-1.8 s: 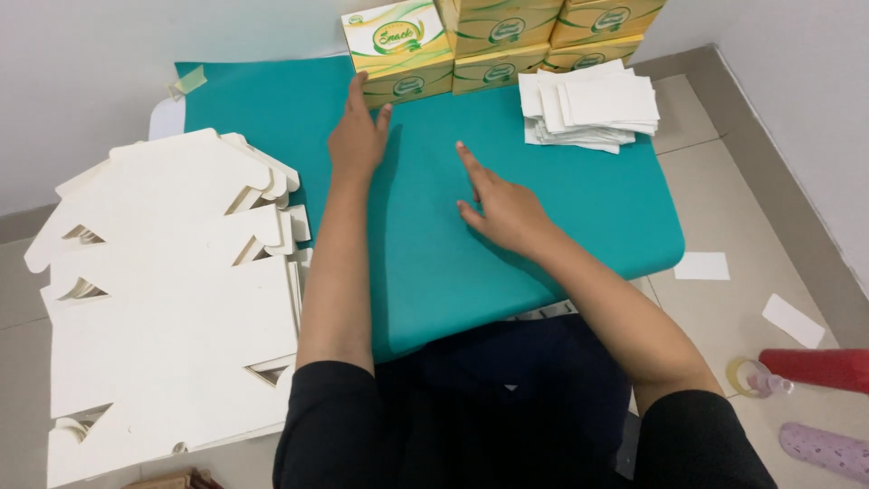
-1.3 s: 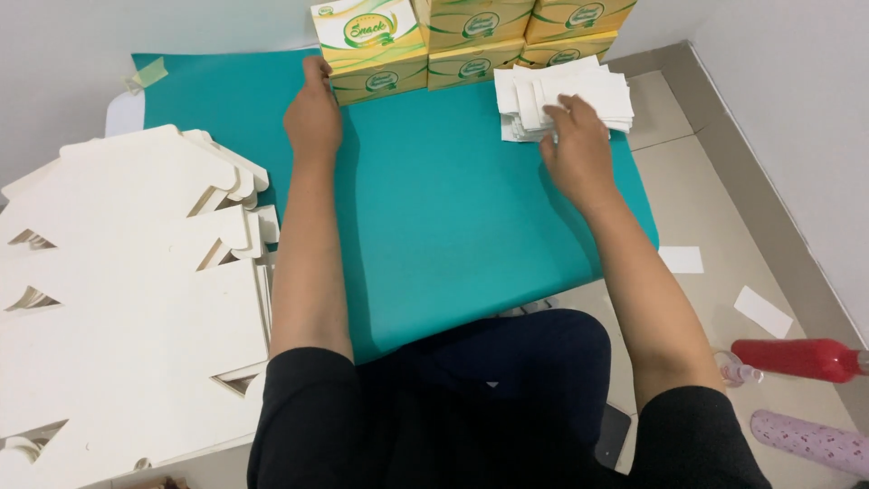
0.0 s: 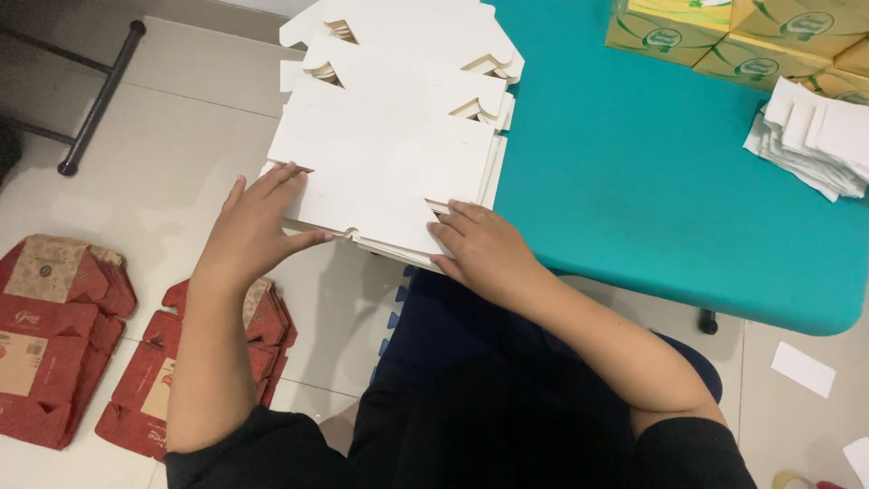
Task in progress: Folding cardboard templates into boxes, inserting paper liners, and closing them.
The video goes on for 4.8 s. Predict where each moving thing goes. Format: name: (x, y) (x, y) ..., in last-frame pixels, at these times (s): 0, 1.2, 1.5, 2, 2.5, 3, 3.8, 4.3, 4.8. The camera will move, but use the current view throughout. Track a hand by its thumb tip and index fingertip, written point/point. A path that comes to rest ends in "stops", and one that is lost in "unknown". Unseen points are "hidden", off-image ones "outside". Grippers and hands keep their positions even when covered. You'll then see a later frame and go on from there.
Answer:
white and yellow cardboard snack box template: (391, 120) (636, 201) (652, 209) (639, 205) (636, 205) (639, 206) (644, 206) (641, 207) (649, 230)
left hand: (332, 239)/(302, 180) (564, 275)/(567, 266) (583, 253)/(612, 219) (575, 292)/(601, 246) (559, 275)/(576, 233) (557, 282)/(577, 234) (574, 282)/(599, 239) (602, 290)/(633, 262) (556, 285)/(584, 257)
right hand: (437, 260)/(435, 226) (710, 316)/(705, 305) (607, 305)/(635, 270) (628, 298)/(662, 257) (584, 271)/(587, 234) (659, 309)/(679, 266) (646, 294)/(652, 256) (640, 293)/(650, 257) (652, 324)/(652, 287)

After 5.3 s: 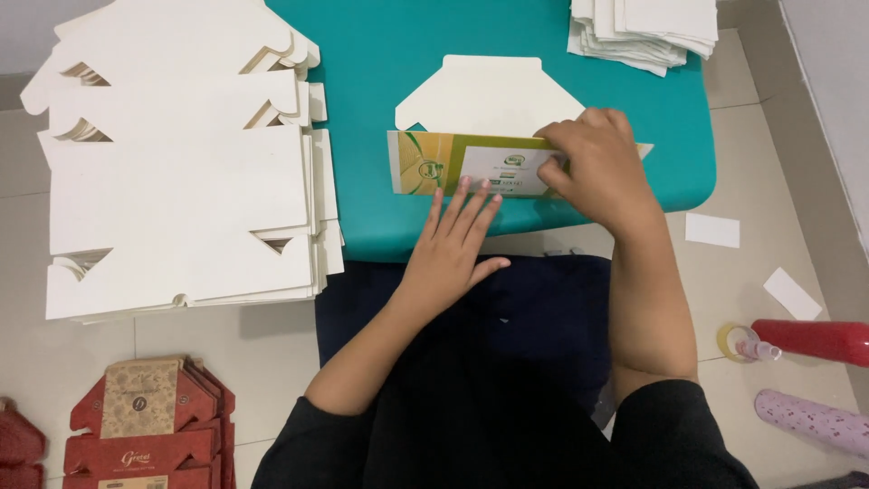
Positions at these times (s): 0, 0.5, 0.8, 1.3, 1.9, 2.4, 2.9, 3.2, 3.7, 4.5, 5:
white and yellow cardboard snack box template: (496, 152) (493, 137) (496, 140) (492, 141) (494, 141) (495, 145) (494, 141) (494, 141) (497, 140) (530, 154) (498, 134)
left hand: (512, 261)/(502, 195) (519, 250)/(490, 190) (520, 253)/(492, 189) (513, 255)/(490, 192) (505, 254)/(488, 196) (509, 255)/(489, 199) (516, 248)/(521, 197) (497, 237)/(490, 198) (430, 191)/(377, 156) (437, 193)/(412, 176) (485, 247)/(469, 191)
right hand: (548, 165)/(542, 143) (528, 128)/(516, 101) (525, 127)/(525, 119) (513, 164)/(508, 151) (508, 202)/(498, 193) (574, 204)/(555, 204) (576, 204)/(552, 199) (577, 205)/(551, 200) (568, 204)/(566, 189) (602, 214)/(655, 186) (522, 213)/(521, 194)

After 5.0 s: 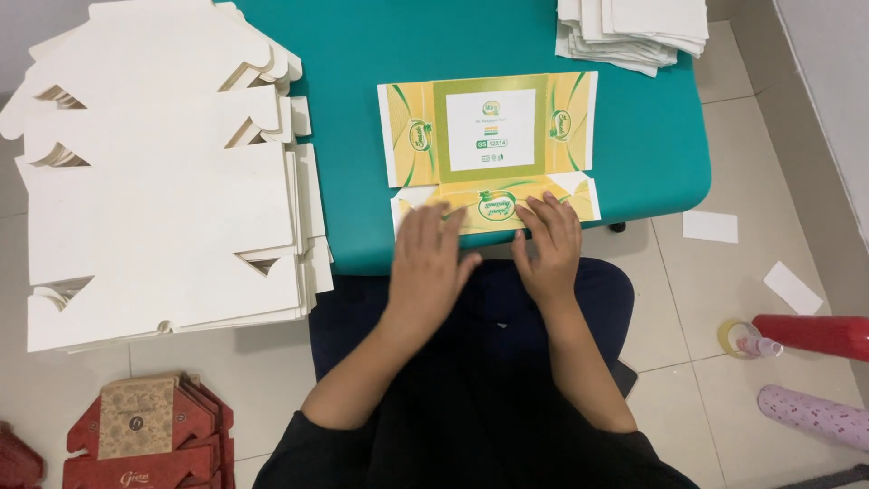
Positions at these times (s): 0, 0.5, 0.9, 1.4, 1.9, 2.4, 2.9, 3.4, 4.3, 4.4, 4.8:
white and yellow cardboard snack box template: (490, 147) (493, 149) (494, 150) (494, 150) (489, 150) (493, 147) (671, 106) (508, 156) (503, 157) stops
left hand: (480, 261)/(462, 206) (485, 282)/(476, 232) (489, 279)/(477, 231) (476, 277)/(474, 227) (441, 272)/(423, 236) (453, 292)/(426, 226) (457, 277)/(423, 219) (402, 241)/(422, 218) (420, 240)/(416, 216) (426, 249)/(417, 219) (431, 260)/(414, 224)
right hand: (517, 226)/(515, 206) (494, 238)/(490, 229) (570, 230)/(563, 220) (496, 240)/(485, 221) (516, 227)/(506, 207) (591, 145)/(589, 135) (650, 210)/(659, 188) (466, 275)/(467, 222) (423, 262)/(422, 215) (427, 255)/(425, 217) (432, 259)/(422, 218)

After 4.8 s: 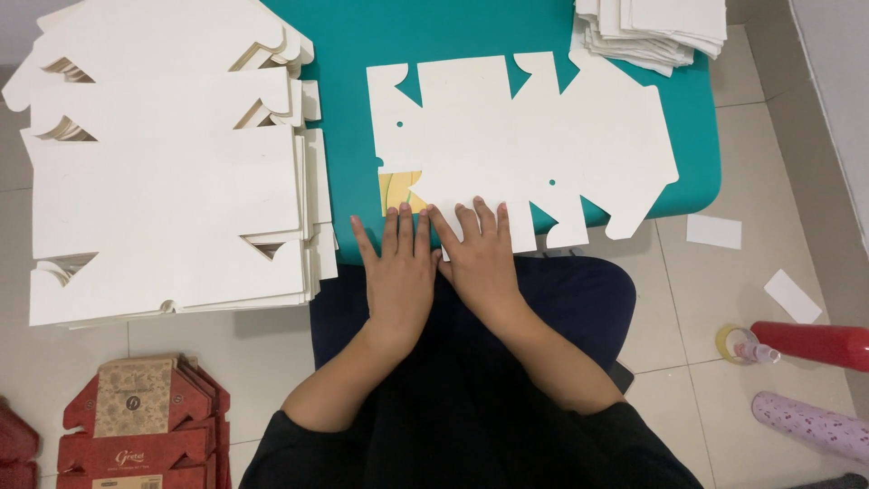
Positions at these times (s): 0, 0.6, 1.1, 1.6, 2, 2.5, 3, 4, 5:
left hand: (438, 250)/(423, 213) (425, 250)/(426, 211) (432, 245)/(431, 208) (445, 234)/(440, 205) (444, 234)/(441, 209) (442, 235)/(439, 207) (513, 275)/(522, 240) (526, 245)/(538, 193) (535, 242)/(536, 194)
right hand: (439, 249)/(431, 207) (439, 251)/(434, 211) (498, 193)/(531, 154) (450, 216)/(451, 205) (505, 209)/(503, 203) (508, 224)/(509, 200) (521, 237)/(515, 195) (567, 183)/(602, 153) (548, 204)/(548, 195)

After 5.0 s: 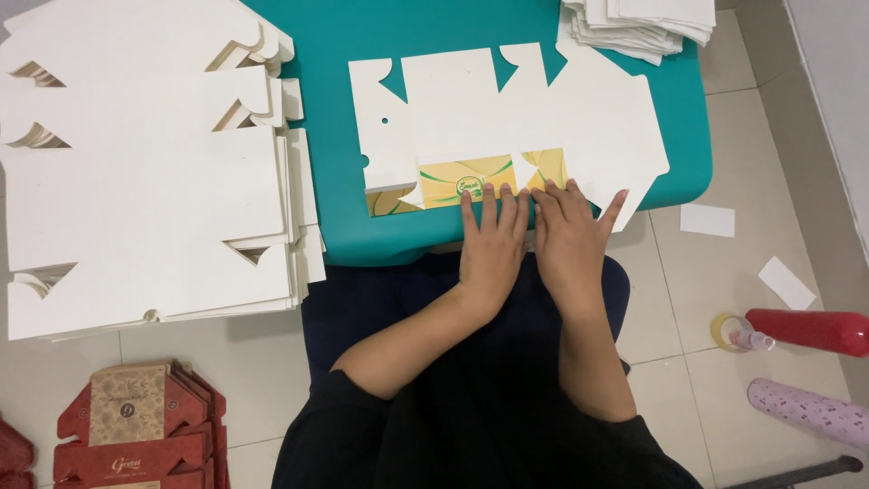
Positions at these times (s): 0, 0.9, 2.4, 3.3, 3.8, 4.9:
white and yellow cardboard snack box template: (502, 132) (505, 132) (497, 128) (461, 155) (461, 153) (476, 206)
left hand: (526, 241)/(526, 192) (526, 244)/(525, 193) (512, 262)/(512, 198) (491, 269)/(506, 252) (505, 294)/(512, 290) (384, 310)/(370, 274)
right hand: (537, 202)/(537, 193) (531, 218)/(553, 187) (607, 209)/(611, 188) (527, 287)/(547, 266) (511, 276)/(507, 265) (497, 322)/(485, 313)

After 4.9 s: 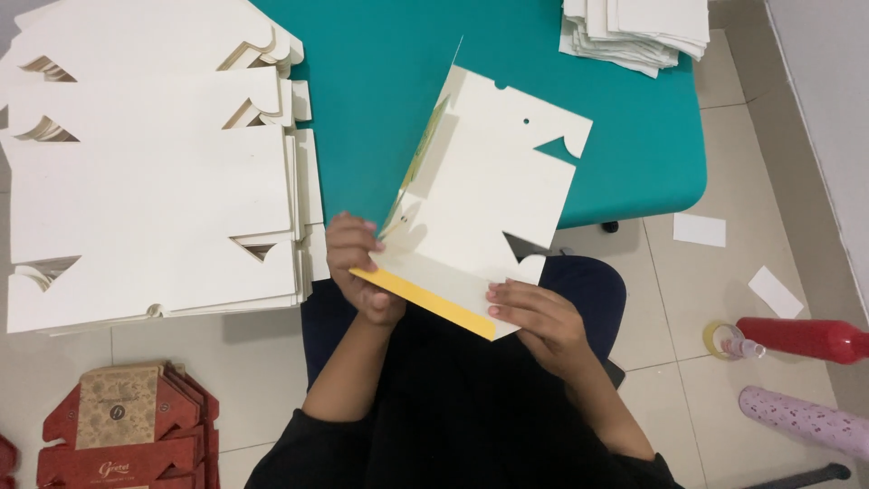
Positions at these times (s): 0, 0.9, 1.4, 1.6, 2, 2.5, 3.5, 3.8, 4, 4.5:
white and yellow cardboard snack box template: (482, 204) (487, 133) (492, 151) (496, 151) (497, 154) (498, 157) (498, 152) (500, 150) stops
left hand: (389, 305)/(375, 269) (398, 234)/(357, 189) (408, 233)/(365, 189) (415, 233)/(380, 193) (414, 230)/(401, 190) (412, 228)/(405, 193) (430, 241)/(405, 197) (454, 269)/(420, 211) (480, 260)/(474, 201) (486, 247)/(486, 171)
right hand: (501, 319)/(488, 310) (399, 177)/(405, 121) (398, 182)/(405, 135) (398, 200)/(388, 180) (416, 233)/(409, 198) (456, 255)/(431, 213) (492, 191)/(498, 140) (478, 182)/(517, 127) (473, 186)/(493, 147) (484, 197)/(488, 186)

